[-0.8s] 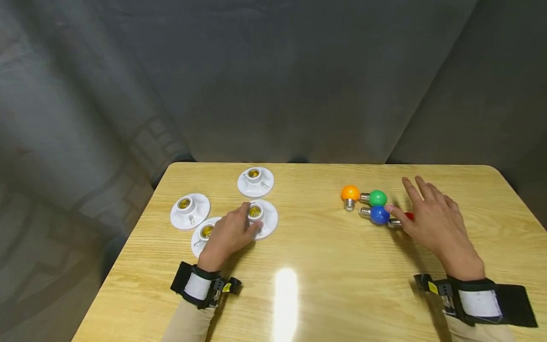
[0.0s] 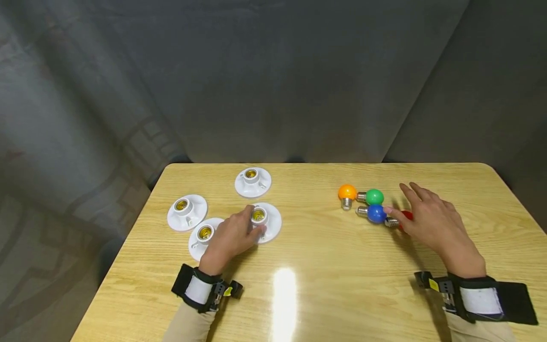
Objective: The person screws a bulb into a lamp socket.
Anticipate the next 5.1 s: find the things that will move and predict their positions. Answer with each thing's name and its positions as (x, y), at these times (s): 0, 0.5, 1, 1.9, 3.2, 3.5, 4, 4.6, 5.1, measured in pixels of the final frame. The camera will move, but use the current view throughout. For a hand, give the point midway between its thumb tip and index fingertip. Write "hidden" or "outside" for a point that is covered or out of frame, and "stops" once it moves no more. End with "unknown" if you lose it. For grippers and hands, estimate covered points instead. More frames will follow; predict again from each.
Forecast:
white lamp socket: (262, 220) (265, 223) (269, 224) (275, 226) stops
left hand: (262, 221) (266, 225) (269, 226) (275, 226) stops
right hand: (400, 199) (400, 202) (402, 209) (402, 221) (408, 224) stops

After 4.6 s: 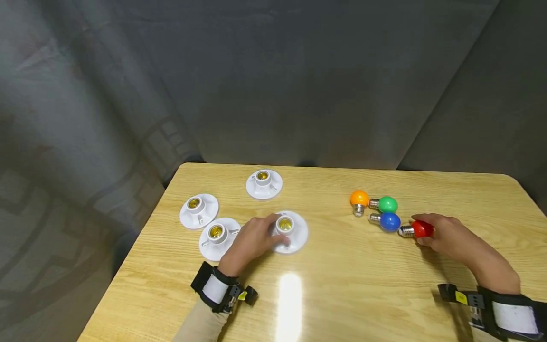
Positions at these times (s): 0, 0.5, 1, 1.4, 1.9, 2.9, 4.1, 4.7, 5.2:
white lamp socket: (287, 230) (287, 231) (287, 230) (288, 231) (290, 232) (294, 234) (299, 238) (303, 239) (306, 241)
red light bulb: (419, 229) (419, 229) (420, 226) (420, 224) (414, 218) (404, 217) (389, 217) (379, 218) (371, 220)
left hand: (288, 232) (288, 231) (288, 232) (289, 233) (291, 234) (295, 235) (301, 239) (305, 242) (308, 244)
right hand: (424, 234) (424, 234) (424, 231) (424, 229) (417, 221) (407, 220) (394, 221) (381, 222) (373, 224)

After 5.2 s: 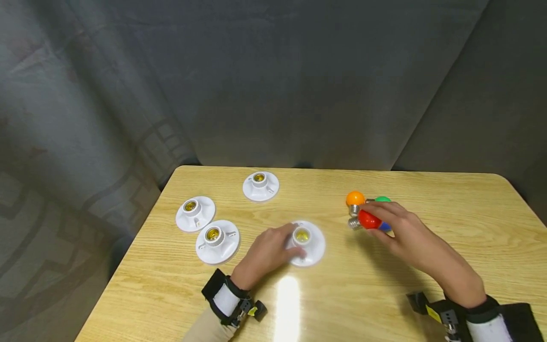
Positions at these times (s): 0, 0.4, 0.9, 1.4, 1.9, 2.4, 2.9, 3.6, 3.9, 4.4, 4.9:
white lamp socket: (303, 241) (305, 243) (308, 245) (311, 247) (313, 247) (317, 249) (319, 252) stops
red light bulb: (367, 219) (363, 222) (358, 224) (355, 225) (346, 227) (338, 230) (332, 234) (325, 240) stops
left hand: (306, 244) (308, 245) (310, 244) (313, 247) (316, 248) (321, 252) stops
right hand: (369, 224) (365, 226) (358, 228) (354, 227) (347, 230) (339, 234) (335, 237) (326, 243) (325, 245) stops

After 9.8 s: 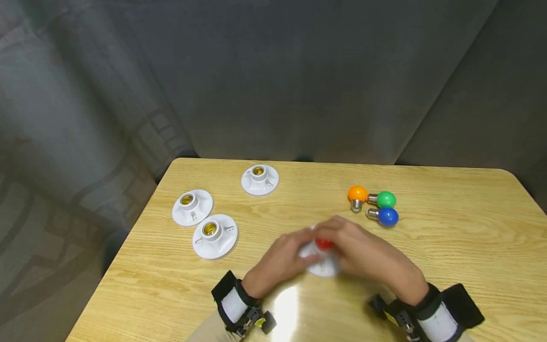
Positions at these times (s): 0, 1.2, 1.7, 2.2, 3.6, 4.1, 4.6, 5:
right hand: (330, 250) (325, 244) (323, 243) (329, 244) (326, 237) (322, 235) (332, 247) (329, 244)

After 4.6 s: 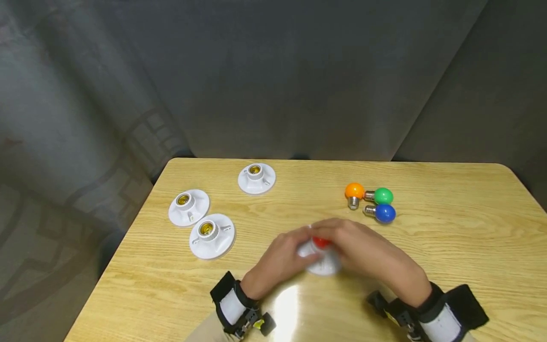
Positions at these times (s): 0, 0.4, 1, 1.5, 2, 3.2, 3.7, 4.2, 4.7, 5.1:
white lamp socket: (320, 251) (320, 251) (320, 250) (321, 250) (321, 251) (320, 251) (321, 250) (330, 253) (379, 247) (411, 243)
red light bulb: (321, 240) (321, 238) (322, 236) (323, 238) (323, 241) (321, 239) (321, 239) (334, 242) (386, 233) (422, 228)
left hand: (327, 244) (326, 245) (327, 245) (328, 245) (328, 244) (327, 244) (328, 245) (323, 248) (311, 238) (309, 234)
right hand: (329, 245) (326, 242) (324, 243) (319, 243) (330, 244) (324, 242) (322, 243) (335, 248) (386, 240) (424, 234)

